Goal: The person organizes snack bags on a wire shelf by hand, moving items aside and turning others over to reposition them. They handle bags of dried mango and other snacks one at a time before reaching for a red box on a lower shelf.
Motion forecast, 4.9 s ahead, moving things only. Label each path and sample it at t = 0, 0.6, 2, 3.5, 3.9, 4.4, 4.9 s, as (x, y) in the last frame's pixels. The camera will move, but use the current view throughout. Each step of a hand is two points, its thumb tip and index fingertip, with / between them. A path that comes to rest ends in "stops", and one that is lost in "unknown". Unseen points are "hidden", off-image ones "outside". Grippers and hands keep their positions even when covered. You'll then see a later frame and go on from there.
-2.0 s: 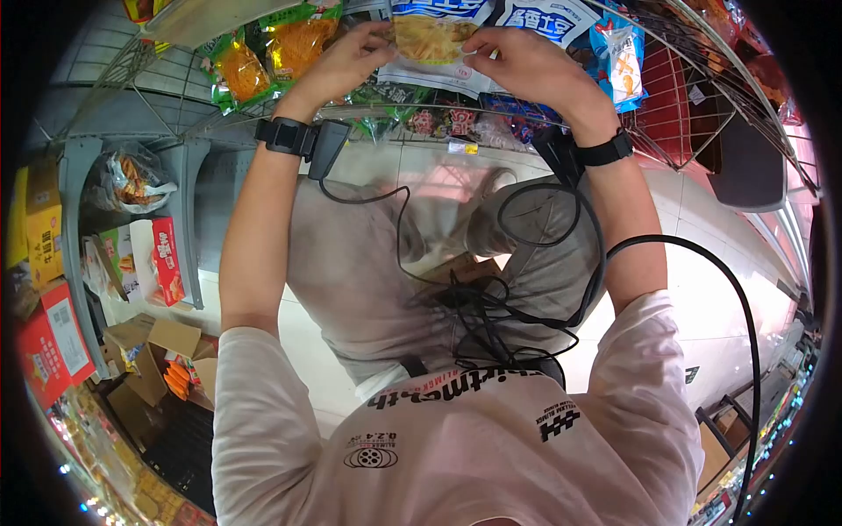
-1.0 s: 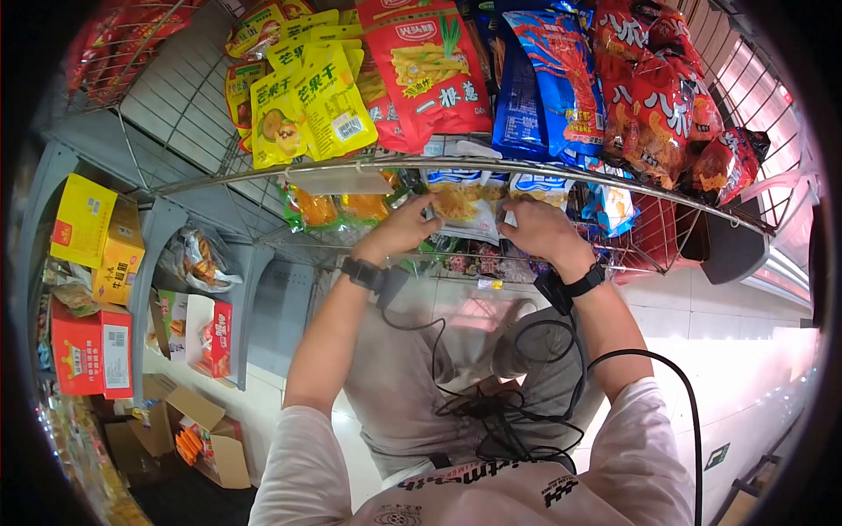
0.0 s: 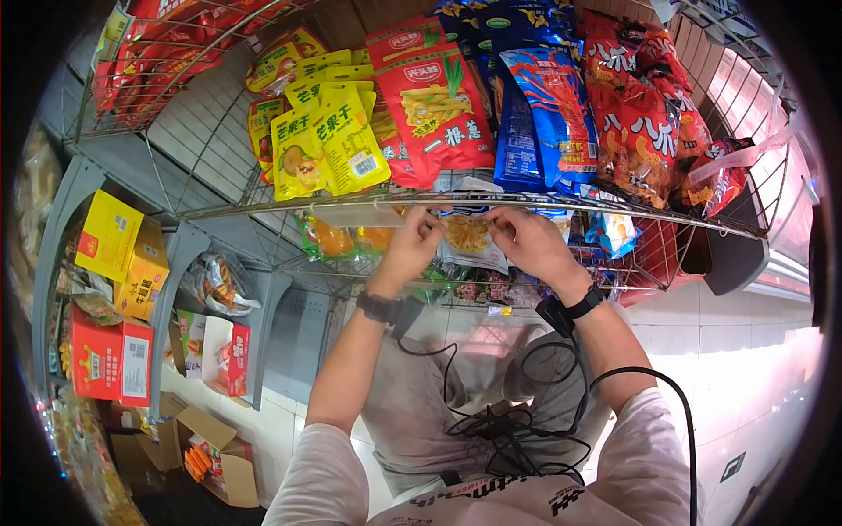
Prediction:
red potato stick snack bag: (435, 112) (435, 112) (435, 112) (449, 122) (447, 117) (447, 120) (423, 113)
left hand: (444, 228)/(440, 211) (447, 236)/(448, 195) (533, 207)/(517, 182) (520, 221)/(515, 201) (528, 221)/(531, 202) (540, 220)/(540, 204) (545, 223)/(537, 202)
right hand: (495, 231)/(492, 219) (494, 227)/(498, 220) (489, 240)/(498, 234) (423, 118)/(432, 73) (429, 123)/(437, 83) (430, 123)/(441, 61) (422, 109)/(438, 66)

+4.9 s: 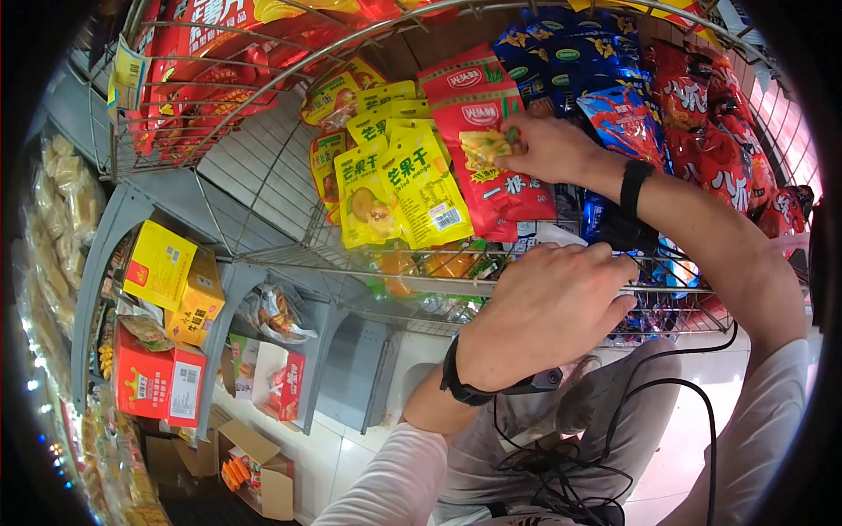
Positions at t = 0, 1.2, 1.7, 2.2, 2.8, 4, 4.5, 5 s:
red potato stick snack bag: (493, 155) (474, 178) (474, 180) (481, 121) (497, 114) (497, 140) (501, 136) (490, 164)
right hand: (499, 158)/(511, 108) (491, 175)/(511, 168) (490, 183)/(504, 165) (506, 114)/(516, 101) (518, 115)/(530, 107) (505, 110)/(520, 125) (525, 78)/(526, 74) (516, 116)/(518, 106)

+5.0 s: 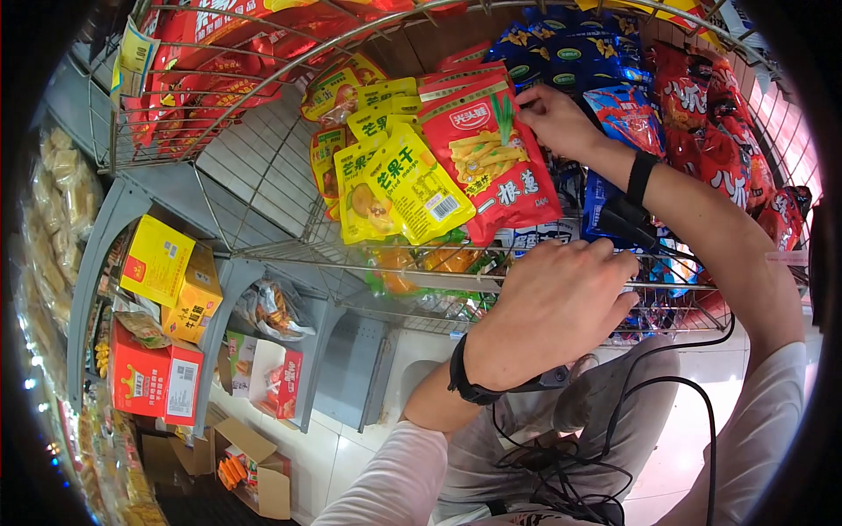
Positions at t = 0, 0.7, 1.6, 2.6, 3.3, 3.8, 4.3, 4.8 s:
red potato stick snack bag: (489, 160) (491, 156) (497, 154) (520, 161) (526, 166) stops
right hand: (517, 113)/(518, 103) (491, 215)/(474, 204) (494, 225)/(466, 222) (493, 229)/(467, 217) (496, 193)/(472, 170) (555, 102)/(555, 72) (555, 110)/(550, 85) (562, 113)/(557, 91)

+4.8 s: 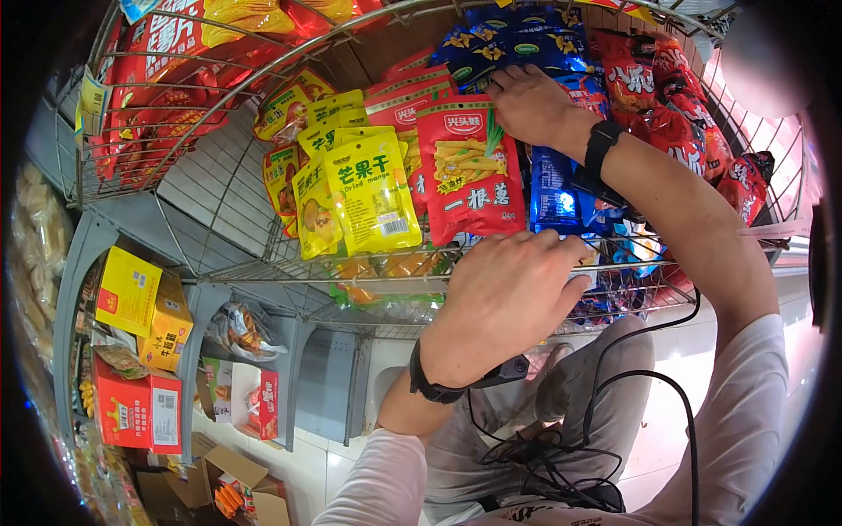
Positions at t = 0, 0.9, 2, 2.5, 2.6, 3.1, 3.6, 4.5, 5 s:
right hand: (505, 110)/(499, 90) (513, 116)/(505, 95) (505, 119)/(484, 95) (503, 121)/(486, 94) (495, 125)/(476, 98) (503, 124)/(479, 95) (511, 116)/(499, 89) (511, 137)/(486, 115) (510, 125)/(499, 100)

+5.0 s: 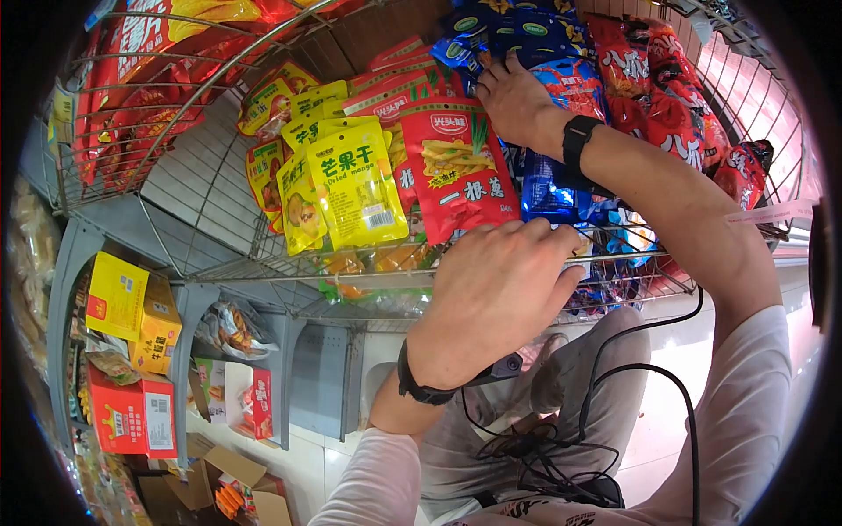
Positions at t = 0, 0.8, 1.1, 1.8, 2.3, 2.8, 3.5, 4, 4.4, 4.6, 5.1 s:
red potato stick snack bag: (457, 167) (457, 167) (457, 167) (457, 167) (457, 167) (457, 167) (457, 167) (457, 167) (457, 167) (454, 170) (437, 170)
dark blue snack bag: (463, 60) (465, 60) (466, 60) (474, 54) (488, 52) (486, 51) (474, 56) stops
right hand: (499, 112)/(487, 87) (498, 111)/(478, 86) (499, 112)/(480, 88) (503, 114)/(490, 89) (514, 107)/(507, 83) (508, 106)/(505, 88) (467, 132)/(462, 105) (453, 158)/(461, 108) (452, 158)/(461, 108) (453, 149)/(460, 103) (444, 145)/(441, 91)

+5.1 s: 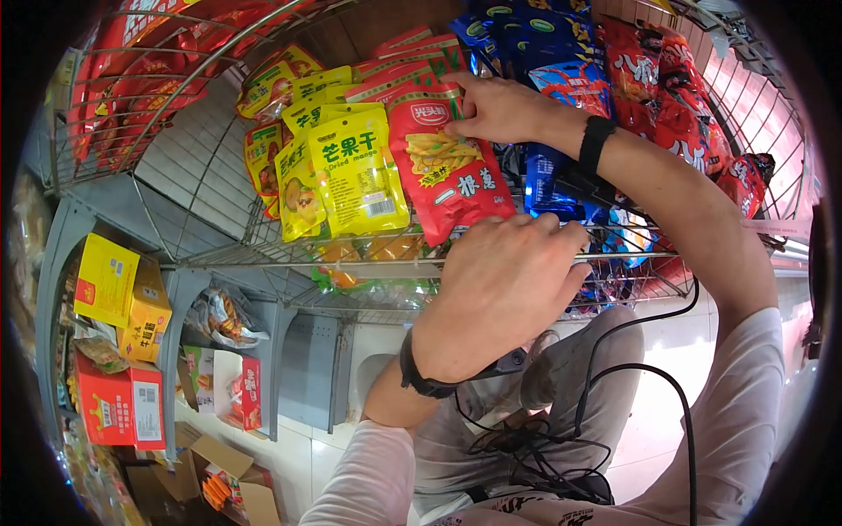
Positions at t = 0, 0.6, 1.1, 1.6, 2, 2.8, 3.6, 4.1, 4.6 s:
red potato stick snack bag: (445, 159) (447, 164) (447, 157) (439, 140) (442, 135) (432, 151) (430, 152) (428, 152) (416, 155)
left hand: (579, 269)/(567, 246) (579, 268)/(567, 246) (582, 269)/(573, 243) (582, 270)/(574, 244) (583, 269)/(574, 245) (571, 286)/(570, 246) (557, 274)/(551, 235) (558, 272)/(548, 237) (556, 266)/(547, 237)
right hand: (450, 136)/(449, 81) (452, 156)/(457, 86) (448, 128)/(446, 74) (446, 112)/(434, 67) (449, 123)/(436, 69) (466, 143)/(449, 121) (467, 148)/(451, 123) (465, 149)/(450, 123) (459, 137)/(446, 109)

